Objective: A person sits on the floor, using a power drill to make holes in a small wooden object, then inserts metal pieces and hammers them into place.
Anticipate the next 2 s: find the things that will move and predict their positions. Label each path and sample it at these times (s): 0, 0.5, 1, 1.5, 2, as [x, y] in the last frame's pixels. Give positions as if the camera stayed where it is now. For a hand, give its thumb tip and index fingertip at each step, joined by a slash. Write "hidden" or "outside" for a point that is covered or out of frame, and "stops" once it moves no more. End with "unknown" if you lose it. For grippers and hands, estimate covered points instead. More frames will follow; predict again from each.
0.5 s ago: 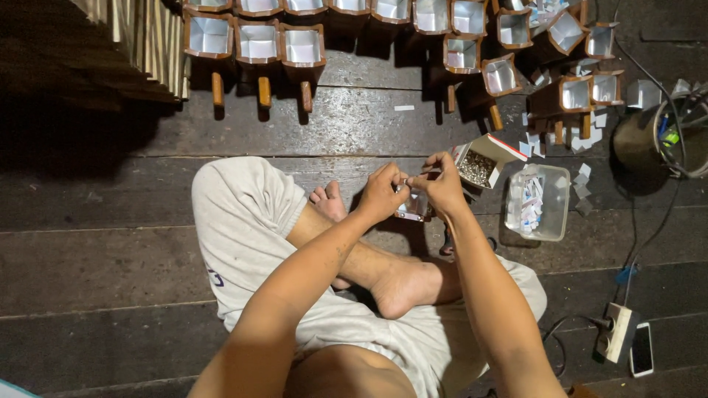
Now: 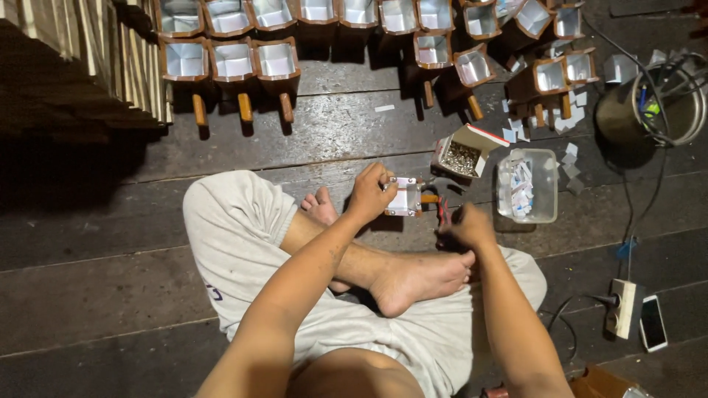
small red-handled hammer: [445, 216] [478, 210] [432, 210] [428, 209] [422, 208]
right hand: [444, 226]/[460, 214] [456, 224]/[469, 203] [416, 228]/[432, 199] [416, 228]/[429, 203] [414, 228]/[425, 199]

